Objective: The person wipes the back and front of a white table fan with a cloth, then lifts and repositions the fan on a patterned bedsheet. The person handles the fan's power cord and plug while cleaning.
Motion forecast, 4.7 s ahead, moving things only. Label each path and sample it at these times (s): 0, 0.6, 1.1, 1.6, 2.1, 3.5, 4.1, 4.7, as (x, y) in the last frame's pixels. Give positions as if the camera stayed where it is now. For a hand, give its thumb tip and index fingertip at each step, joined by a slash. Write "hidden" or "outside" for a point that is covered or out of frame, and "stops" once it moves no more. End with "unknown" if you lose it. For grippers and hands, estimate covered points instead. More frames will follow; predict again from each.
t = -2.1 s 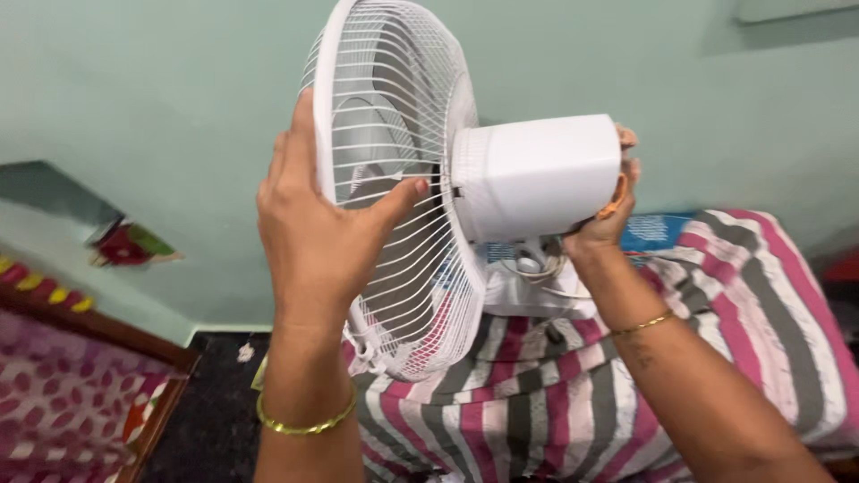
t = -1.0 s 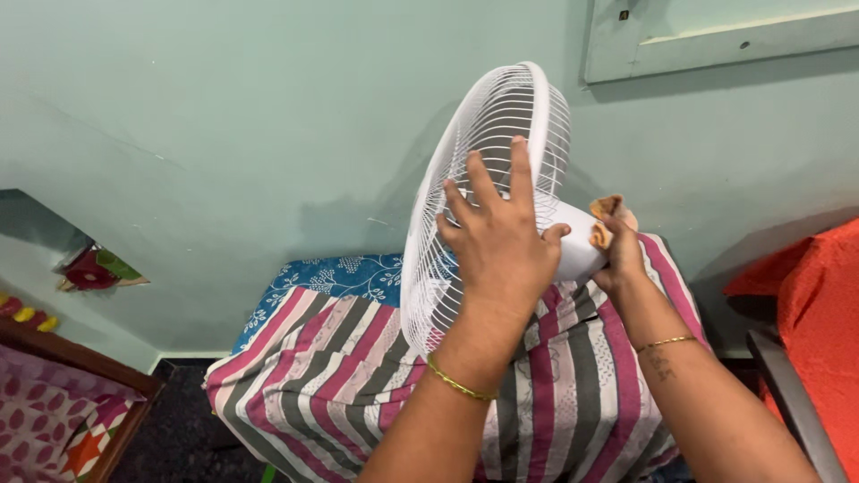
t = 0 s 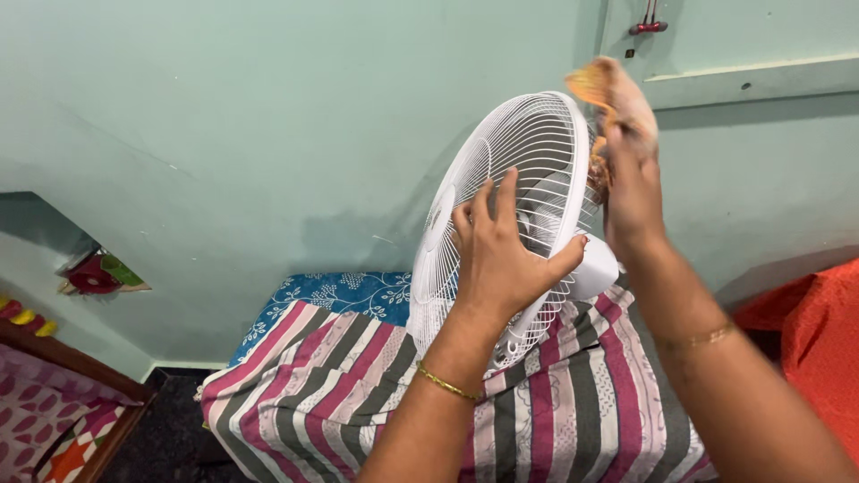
white electric fan: (517, 225) (496, 223) (501, 222) (527, 221) (545, 238) (567, 265) (585, 261) (566, 254)
peach cleaning cloth: (615, 107) (597, 154) (610, 159) (630, 164) (593, 254) (651, 286) (829, 242) (660, 337)
left hand: (580, 243)/(510, 169) (544, 223)/(525, 219) (564, 248)/(539, 198) (533, 328)/(503, 230) (489, 297)/(467, 255) (555, 182)/(538, 137) (676, 101)/(658, 93) (517, 187)/(506, 151)
right hand: (609, 135)/(609, 110) (577, 166)/(603, 143) (587, 160)/(614, 139) (606, 142)/(644, 114) (580, 222)/(639, 190) (687, 257)/(734, 237) (671, 274)/(694, 262) (589, 306)/(598, 311)

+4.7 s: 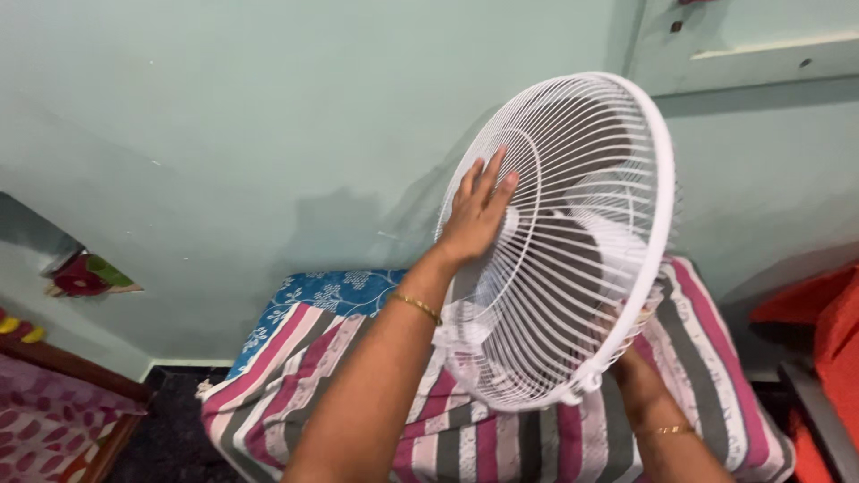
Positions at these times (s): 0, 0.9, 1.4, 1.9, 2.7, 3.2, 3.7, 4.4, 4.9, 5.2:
white electric fan: (564, 244) (614, 257) (594, 205) (484, 233) (473, 231) (515, 226) (543, 267) (460, 280) (475, 244) (476, 232)
peach cleaning cloth: (634, 317) (647, 355) stops
left hand: (513, 180)/(504, 145) (484, 309)/(456, 294) (433, 285)/(413, 265) (388, 326)/(388, 299) (384, 340)/(370, 319) (389, 287)/(376, 277) (412, 202)/(384, 165) (480, 206)/(480, 90) (483, 178)/(455, 45) (541, 158)/(498, 54)
right hand: (587, 295)/(596, 300) (559, 282)/(572, 280) (540, 277)/(552, 272) (498, 272)/(509, 265) (463, 306)/(468, 284) (629, 210)/(655, 172) (637, 238)/(725, 190) (460, 256)/(538, 129) (530, 193)/(546, 93) (575, 157)/(596, 90)

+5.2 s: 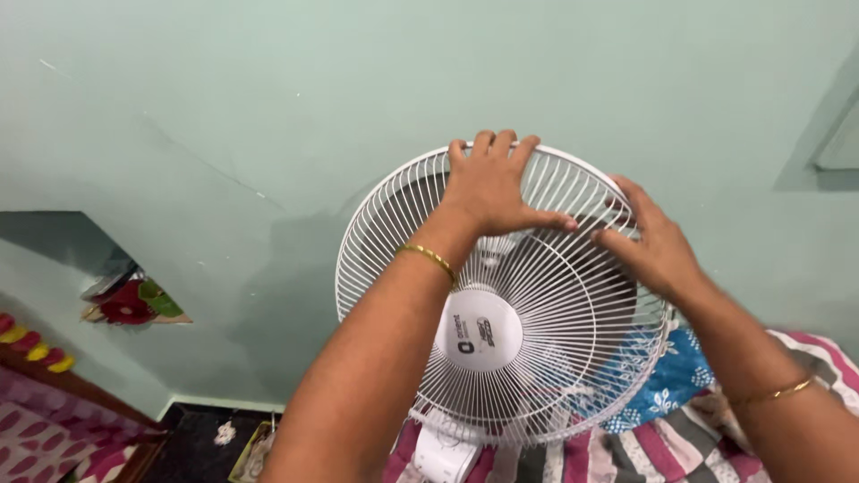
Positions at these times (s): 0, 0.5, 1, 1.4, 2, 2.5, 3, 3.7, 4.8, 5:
white electric fan: (503, 298) (487, 307) (511, 294) (512, 290) (494, 283) (518, 298) (468, 287) (422, 315) (421, 324) (421, 324)
white fan cord with orange end: hidden hidden hidden hidden hidden (485, 463) (485, 463) hidden (514, 434) (521, 440)
left hand: (569, 233)/(527, 142) (400, 260)/(331, 239) (417, 271)/(345, 268) (396, 303)/(357, 298) (369, 325)/(323, 319) (413, 340)/(366, 340) (384, 341)/(344, 341) (362, 389)/(337, 403) (512, 428)/(509, 428) (523, 433)/(512, 442)
right hand: (598, 234)/(615, 177) (594, 247)/(637, 220) (657, 274)/(715, 274) (675, 335)/(676, 324) (661, 311)/(678, 291) (653, 298)/(673, 278) (553, 289)/(608, 270) (511, 397)/(513, 381) (518, 453)/(520, 435) (534, 460)/(527, 438)

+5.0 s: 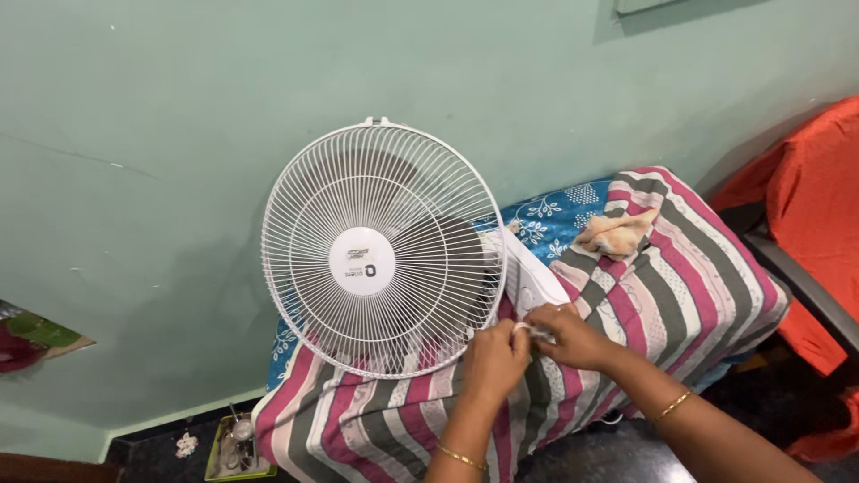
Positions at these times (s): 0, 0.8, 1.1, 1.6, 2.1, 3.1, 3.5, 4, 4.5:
white electric fan: (393, 252) (393, 252) (398, 288) (419, 294) (396, 289) (417, 279) (418, 273) stops
peach cleaning cloth: (616, 235) (616, 235) (632, 267) (560, 289) (558, 288) (565, 284) (560, 277) (549, 266) (557, 302)
white fan cord with orange end: (532, 331) (681, 298) (774, 373) stops
left hand: (521, 325)/(513, 336) (627, 326)/(613, 326) (605, 330)/(574, 322) (621, 362)/(563, 342) (563, 316)/(543, 315) (624, 337)/(563, 303) (625, 331)/(570, 299) (619, 339)/(562, 305) (619, 335)/(563, 307)
right hand: (536, 344)/(525, 328) (666, 319)/(669, 311) (626, 295)/(617, 263) (571, 296)/(559, 289) (578, 315)/(561, 296) (572, 290)/(565, 283) (571, 283)/(565, 283) (561, 275)/(557, 274) (575, 309)/(568, 305)

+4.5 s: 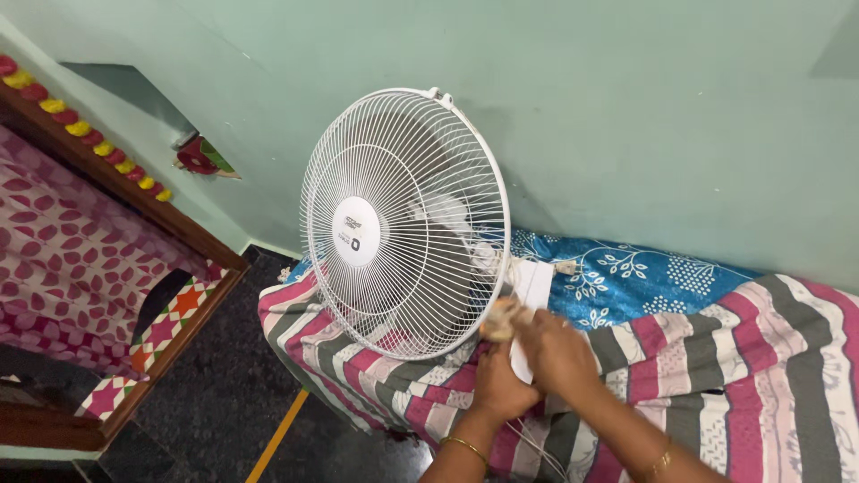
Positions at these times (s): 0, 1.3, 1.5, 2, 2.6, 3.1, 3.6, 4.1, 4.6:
white electric fan: (413, 231) (461, 216) (462, 208) (480, 215) (476, 219) (443, 203) (346, 235) (317, 282) (300, 323)
peach cleaning cloth: (502, 319) (636, 305) (636, 305) (636, 305) (636, 305) (636, 305) (636, 305) hidden hidden
left hand: (548, 383)/(519, 328) (516, 327)/(485, 303) (491, 286)/(459, 260) (394, 210)/(365, 217) (368, 256)/(381, 258) (324, 262)/(318, 258) (178, 350)/(184, 340) (122, 437)/(136, 413) outside
right hand: (526, 336)/(524, 329) (598, 282)/(604, 259) (530, 219)/(545, 186) (473, 167)/(531, 122) (543, 199)/(576, 178) (501, 181)/(537, 146) (399, 237)/(444, 170) (337, 307)/(387, 221) (310, 404)/(355, 299)

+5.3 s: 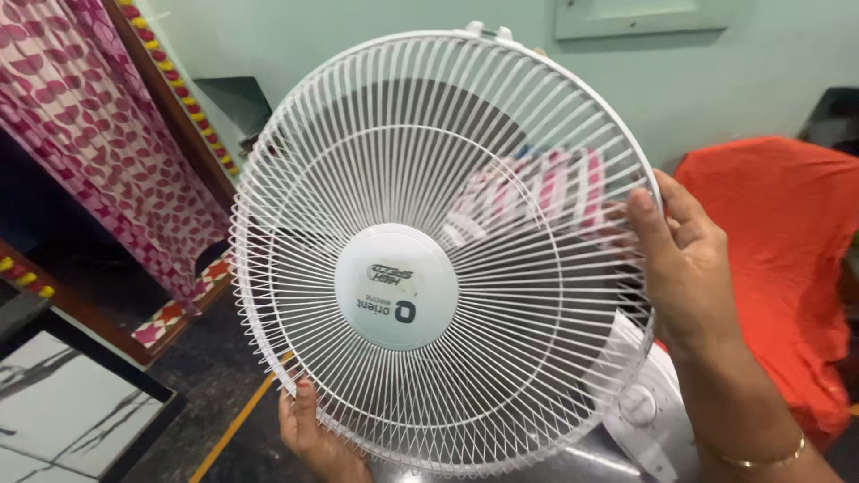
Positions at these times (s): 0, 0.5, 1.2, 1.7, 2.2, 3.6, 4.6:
white electric fan: (454, 262) (535, 292) (498, 342) (370, 441) outside outside outside
left hand: (302, 387)/(304, 365) (365, 382)/(360, 366) (310, 471)/(303, 444) outside outside outside outside
right hand: (637, 202)/(622, 175) (756, 243)/(731, 222) (738, 297)/(709, 264) (577, 341)/(554, 306) (512, 379)/(483, 345) outside outside

